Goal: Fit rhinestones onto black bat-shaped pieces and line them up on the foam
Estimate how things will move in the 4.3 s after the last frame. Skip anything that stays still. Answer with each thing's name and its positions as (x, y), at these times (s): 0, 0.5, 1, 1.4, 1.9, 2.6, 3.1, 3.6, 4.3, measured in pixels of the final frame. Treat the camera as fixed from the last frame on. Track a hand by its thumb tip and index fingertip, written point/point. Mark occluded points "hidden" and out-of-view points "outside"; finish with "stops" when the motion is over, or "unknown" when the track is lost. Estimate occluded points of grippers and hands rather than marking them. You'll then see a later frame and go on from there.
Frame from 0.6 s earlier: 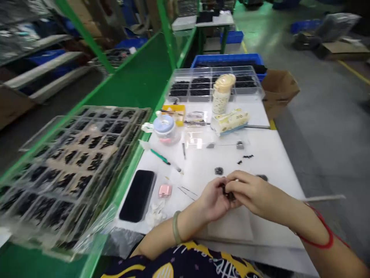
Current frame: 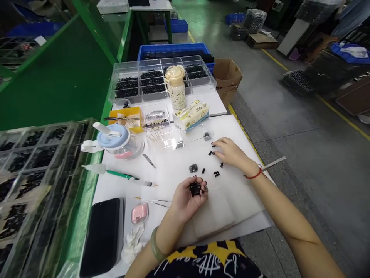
left hand: (198, 172)/(199, 179) (196, 171)/(199, 177) (197, 170)/(200, 175) (196, 169)/(199, 173) (195, 169)/(201, 174) (194, 168)/(203, 177) (197, 169)/(205, 178) stops
right hand: (212, 151)/(211, 145) (207, 154)/(208, 149) (207, 154)/(208, 149) (201, 182)/(199, 181) (210, 159)/(211, 154) (204, 173)/(204, 169) (208, 171)/(207, 166) (205, 180)/(200, 179) (213, 179)/(214, 177)

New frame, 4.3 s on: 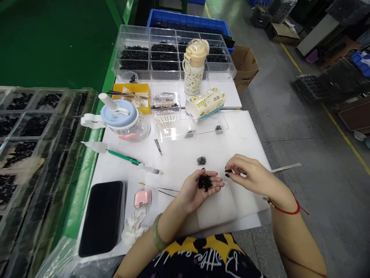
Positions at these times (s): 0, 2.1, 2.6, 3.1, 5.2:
crumpled white tissue: (135, 226) (135, 226) (135, 226) (135, 226) (180, 192)
left hand: (207, 164)/(214, 173) outside outside (62, 164)/(74, 148) (175, 203)/(170, 198)

